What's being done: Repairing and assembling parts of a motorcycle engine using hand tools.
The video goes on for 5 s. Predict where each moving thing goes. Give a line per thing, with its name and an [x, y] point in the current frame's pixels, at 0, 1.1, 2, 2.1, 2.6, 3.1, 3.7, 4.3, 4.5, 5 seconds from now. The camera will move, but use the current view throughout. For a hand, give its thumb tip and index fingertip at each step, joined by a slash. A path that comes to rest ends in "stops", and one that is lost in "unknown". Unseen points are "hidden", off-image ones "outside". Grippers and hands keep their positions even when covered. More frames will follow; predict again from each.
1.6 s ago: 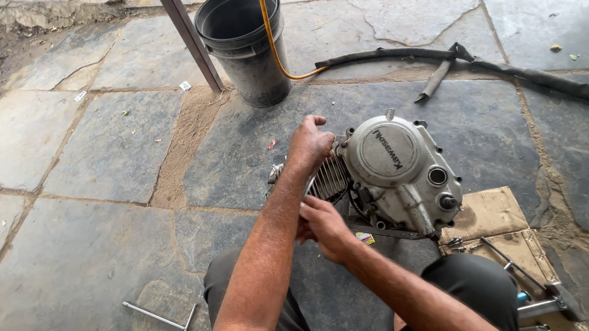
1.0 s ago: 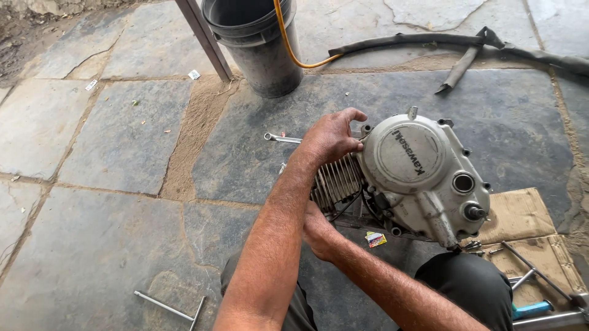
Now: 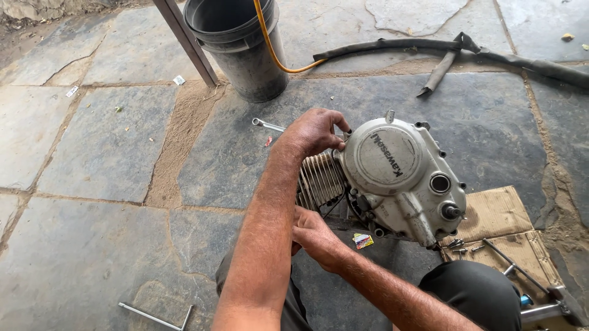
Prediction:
silver double-ended ring spanner: [300, 133] [315, 153] [292, 133] [291, 134] [295, 163] [314, 187] [291, 139] [292, 139] [294, 140] [295, 154]
left hand: [346, 148]/[345, 132] [336, 147]/[334, 146] [332, 144]/[332, 142] [332, 144]/[331, 140] [333, 151]/[326, 159] [331, 152]/[332, 161] [334, 143]/[329, 141] [334, 146]/[328, 141] [321, 146]/[312, 145] [290, 159]/[282, 158]
right hand: [276, 223]/[274, 219] [307, 257]/[303, 258] [306, 288]/[302, 283] [306, 289]/[303, 284] [309, 292]/[307, 284] [308, 291]/[304, 284] [327, 215]/[327, 205] [332, 174]/[338, 145] [333, 174]/[341, 145] [332, 175]/[340, 155]

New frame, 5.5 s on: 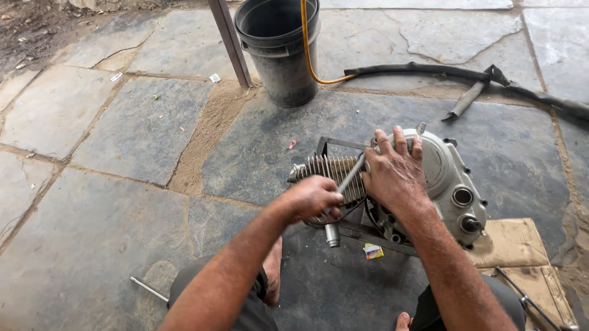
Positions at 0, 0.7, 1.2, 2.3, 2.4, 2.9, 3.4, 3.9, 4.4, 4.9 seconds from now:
silver double-ended ring spanner: [344, 185] [329, 182] [314, 130] [321, 153] [335, 177] [331, 174] [337, 184] [319, 141] [316, 141] [324, 141]
left hand: [341, 194]/[339, 200] [325, 194]/[324, 200] [309, 129]/[300, 132] [318, 156]/[303, 169] [337, 187]/[328, 202] [328, 187]/[329, 191] [327, 197]/[329, 201] [313, 139]/[309, 144] [312, 141]/[306, 145] [320, 136]/[310, 133]
right hand: [367, 175]/[370, 150] [361, 177]/[364, 151] [362, 168]/[372, 129] [364, 167]/[364, 146] [367, 165]/[367, 147] [369, 166]/[366, 148] [367, 165]/[367, 150] [364, 162]/[369, 132] [364, 161]/[366, 141] [363, 166]/[366, 149]

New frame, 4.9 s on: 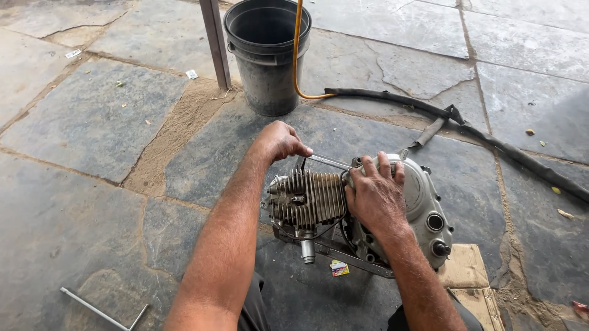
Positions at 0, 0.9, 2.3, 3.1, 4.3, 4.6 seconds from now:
silver double-ended ring spanner: [314, 158] [334, 204] [311, 163] [332, 204] [309, 164] [311, 161]
left hand: [311, 153]/[300, 148] [338, 221]/[333, 224] [325, 165]/[305, 173] [338, 208]/[324, 219] [318, 162]/[304, 173] [323, 163]/[306, 163]
right hand: [350, 188]/[354, 172] [358, 190]/[358, 169] [352, 191]/[357, 164] [357, 188]/[357, 172] [355, 194]/[358, 161] [354, 194]/[356, 161]

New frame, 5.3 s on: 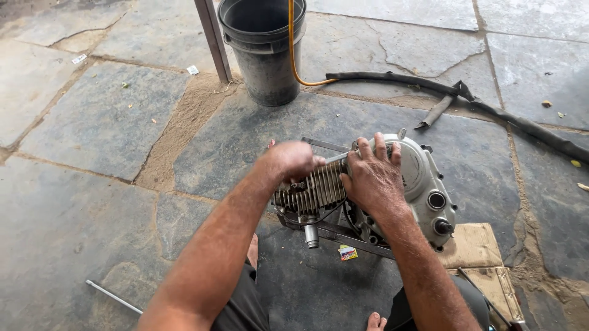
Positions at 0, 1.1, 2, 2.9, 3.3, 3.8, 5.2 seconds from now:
silver double-ended ring spanner: [313, 165] [310, 166] [307, 148] [329, 194] [306, 154] [306, 144] [316, 154]
left hand: [326, 164]/[305, 177] [318, 164]/[312, 173] [330, 151]/[305, 156] [343, 177]/[335, 192] [319, 149]/[314, 158] [337, 148]/[319, 149] [328, 147]/[323, 157]
right hand: [343, 179]/[353, 155] [347, 183]/[350, 147] [347, 182]/[350, 148] [348, 183]/[350, 150] [348, 182]/[353, 143] stops

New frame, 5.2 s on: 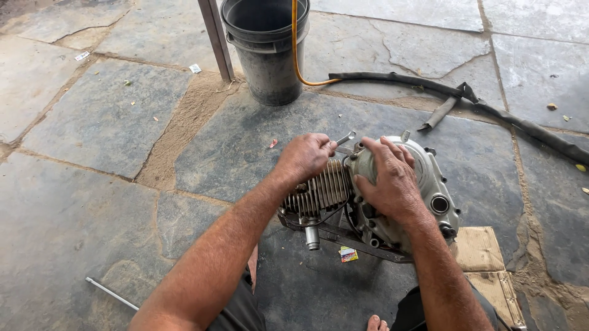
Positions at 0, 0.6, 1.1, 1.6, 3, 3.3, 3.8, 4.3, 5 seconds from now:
silver double-ended ring spanner: [322, 153] [311, 142] [315, 162] [337, 191] [336, 192] [340, 195] [309, 138] [310, 143] [310, 150]
left hand: [335, 145]/[329, 156] [340, 150]/[323, 149] [341, 159]/[326, 167] [348, 172]/[344, 182] [348, 166]/[340, 185] [349, 176]/[346, 189] [326, 131]/[322, 142] [341, 151]/[325, 152] [338, 157]/[320, 157]
right hand: [359, 181]/[365, 142] [362, 176]/[377, 130] [359, 176]/[377, 131] [358, 177]/[377, 131] [357, 178]/[373, 135] stops

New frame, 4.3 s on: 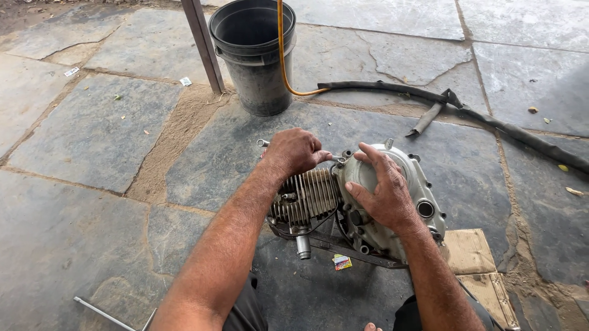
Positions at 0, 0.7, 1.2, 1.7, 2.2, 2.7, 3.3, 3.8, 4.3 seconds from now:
silver double-ended ring spanner: [301, 152] [301, 158] [332, 202] [296, 154] [302, 152] [322, 204] [296, 163] [292, 157] [302, 148]
left hand: [332, 158]/[316, 160] [329, 164]/[312, 165] [342, 182]/[337, 194] [326, 155]/[314, 162] [328, 159]/[317, 159] [337, 176]/[335, 190] [327, 165]/[315, 166] [323, 158]/[313, 161] [327, 160]/[316, 156]

